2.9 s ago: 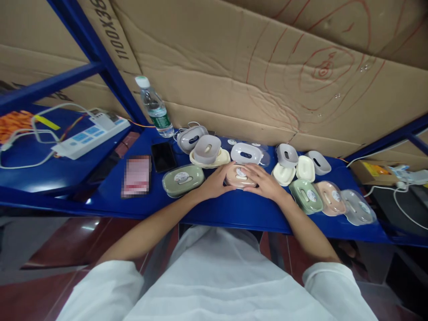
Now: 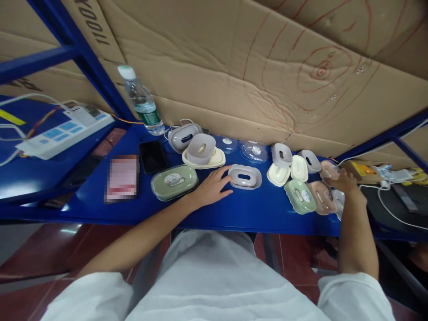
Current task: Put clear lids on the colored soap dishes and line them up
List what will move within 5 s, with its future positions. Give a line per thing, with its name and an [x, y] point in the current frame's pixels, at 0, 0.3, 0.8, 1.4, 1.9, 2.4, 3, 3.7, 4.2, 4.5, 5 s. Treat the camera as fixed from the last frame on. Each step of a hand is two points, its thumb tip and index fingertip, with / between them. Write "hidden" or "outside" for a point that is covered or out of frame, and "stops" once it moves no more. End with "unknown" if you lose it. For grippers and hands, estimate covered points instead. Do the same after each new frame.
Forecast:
lilac slotted soap dish: [244, 177] [244, 180] [236, 175] [231, 171] [241, 171] [242, 174] [262, 155] [246, 178] [243, 174] stops
cream soap dish base: [278, 175] [276, 175] [266, 170] [254, 171] [246, 183] [245, 184] [260, 165] [246, 189] [243, 184] [241, 183] hidden
clear lid with sticker: [254, 152] [254, 152] [254, 152] [254, 152] [254, 152] [254, 152] [254, 152] [254, 152] [249, 151] [246, 151] [242, 167]
left hand: [230, 192]/[232, 186] [230, 187]/[231, 184] [223, 170]/[225, 165] [230, 184]/[235, 180] [237, 183]/[241, 179] [238, 185]/[245, 181] [237, 178]/[244, 169] [236, 187]/[240, 184] [236, 183]/[238, 175] [234, 181]/[236, 163] [235, 181]/[236, 159]
right hand: [324, 172]/[326, 163] [279, 170]/[280, 163] [262, 184]/[254, 185] [255, 181]/[251, 177] [254, 180]/[250, 165] [251, 186]/[245, 173] [267, 169]/[264, 160] [265, 174]/[265, 163] [253, 158]/[256, 147] [255, 158]/[253, 149] [248, 178]/[245, 171]

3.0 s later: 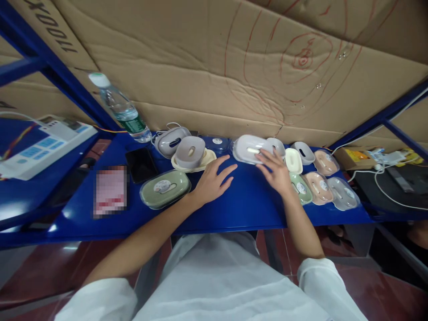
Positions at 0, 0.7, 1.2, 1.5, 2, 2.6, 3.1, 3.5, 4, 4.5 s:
lilac slotted soap dish: [253, 150] [240, 175] [236, 171] [235, 171] [235, 170] [237, 172] [237, 168] [237, 169] [236, 171] [236, 178]
cream soap dish base: [251, 160] [240, 186] [236, 181] [234, 181] hidden hidden hidden hidden hidden hidden
clear lid with sticker: [243, 147] [243, 147] [240, 148] [237, 149] [233, 167] [235, 169] [236, 166] [236, 167] [234, 168] [234, 176]
left hand: [230, 177]/[236, 167] [230, 186]/[234, 182] [229, 182]/[231, 173] [228, 180]/[227, 161] [229, 179]/[227, 157] [229, 180]/[231, 162] [228, 179]/[231, 162] [229, 179]/[231, 163] [229, 179]/[230, 161] [233, 189]/[237, 173]
right hand: [259, 164]/[255, 155] [258, 169]/[257, 157] [246, 154]/[247, 142] [247, 154]/[244, 145] [241, 175]/[237, 168] [239, 182]/[234, 170] [238, 180]/[235, 163] [238, 182]/[237, 163] [238, 185]/[237, 165] [250, 166]/[245, 157]

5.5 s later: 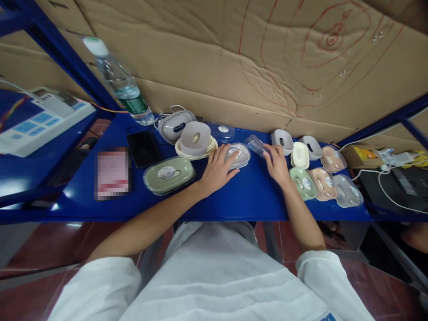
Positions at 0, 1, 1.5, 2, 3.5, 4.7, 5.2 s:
lilac slotted soap dish: [282, 141] [282, 141] [282, 141] [282, 141] [282, 141] [242, 173] [238, 176]
cream soap dish base: [300, 155] [300, 155] [300, 155] [300, 155] [255, 174] [230, 180] [228, 187]
left hand: [237, 169]/[238, 152] [235, 167]/[238, 152] [235, 167]/[238, 152] [235, 167]/[238, 152] [228, 156]/[227, 146] stops
right hand: [265, 153]/[263, 144] [262, 155]/[261, 144] [265, 152]/[266, 141] [266, 150]/[266, 141] [265, 182]/[263, 181] [234, 184]/[239, 178] [233, 193]/[225, 181]

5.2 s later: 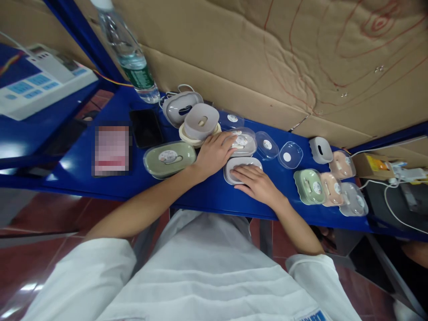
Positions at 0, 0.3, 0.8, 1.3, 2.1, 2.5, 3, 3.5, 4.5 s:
lilac slotted soap dish: [241, 143] [252, 142] [252, 142] [252, 142] [252, 142] [252, 142] [252, 142] [251, 140] [251, 138]
clear lid with sticker: [241, 140] [244, 138] [248, 133] [248, 133] [248, 133] [248, 133] [248, 133] [248, 135] [253, 133]
lilac slotted soap dish: [243, 170] [244, 172] [246, 172] [245, 171] [256, 162] [276, 159] stops
clear lid with sticker: hidden [248, 141] [244, 168] [244, 168] [256, 159] [265, 157] [278, 154] stops
clear lid with sticker: [290, 155] [290, 155] [290, 155] [290, 155] [291, 139] [253, 151] [252, 143] [244, 157] [229, 183]
lilac slotted soap dish: [321, 150] [321, 150] [321, 150] [321, 150] [321, 150] [321, 150] [321, 150] [324, 149] [264, 193]
left hand: [235, 149]/[237, 138] [241, 157]/[246, 143] [233, 183]/[241, 178] [234, 184]/[241, 180] [246, 174]/[254, 165] [238, 157]/[243, 155] [239, 154]/[242, 141] [238, 152]/[240, 135] [223, 190]/[227, 180]
right hand: [235, 187]/[229, 174] [267, 168]/[278, 145] [258, 183]/[254, 168] [257, 185]/[254, 171] [291, 150]/[288, 143] [258, 166]/[249, 158] [267, 157]/[271, 139] [306, 145]/[313, 142] [267, 213]/[256, 205]

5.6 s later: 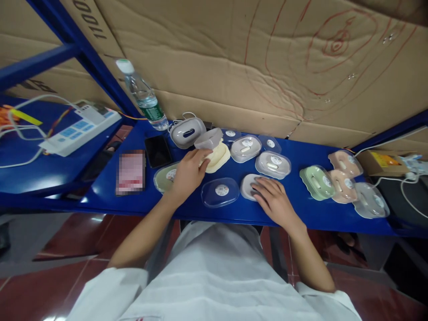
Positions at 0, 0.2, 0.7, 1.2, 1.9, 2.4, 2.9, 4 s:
clear lid with sticker: [221, 192] [221, 192] [221, 192] [221, 192] [218, 194] [252, 195] [249, 193] [274, 172]
lilac slotted soap dish: [257, 187] [258, 187] [291, 188] [278, 199] [252, 198] [253, 199] [249, 197] [272, 175]
cream soap dish base: [217, 159] [219, 164] [263, 191] [257, 202] [242, 208] hidden hidden hidden
cream soap dish base: hidden [221, 168] [221, 168] [221, 168] [221, 168] [221, 168] [221, 168] [236, 193]
left hand: [208, 161]/[212, 154] [217, 160]/[220, 153] [245, 212]/[258, 212] [244, 216]/[252, 214] [219, 209]/[222, 193] [251, 211]/[258, 196] [241, 208]/[252, 193] [233, 204]/[244, 200]
right hand: [256, 195]/[251, 186] [257, 197]/[250, 190] [292, 204]/[290, 193] [279, 215]/[276, 204] [250, 219]/[245, 202] [258, 213]/[259, 196] [257, 212]/[252, 199] [256, 201]/[253, 186]

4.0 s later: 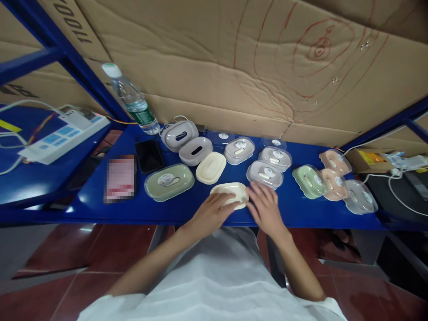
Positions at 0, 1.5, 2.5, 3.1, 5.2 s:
lilac slotted soap dish: [196, 151] [231, 194] [234, 191] [234, 192] [225, 194]
cream soap dish base: [229, 195] [230, 207] hidden hidden hidden
lilac slotted soap dish: [180, 136] [180, 136] [195, 148] [197, 151] [197, 152]
left hand: [227, 206]/[239, 201] [219, 194]/[229, 187] [185, 150]/[185, 136] [196, 158]/[184, 149] [219, 213]/[220, 207]
right hand: [250, 202]/[247, 187] [241, 207]/[237, 198] stops

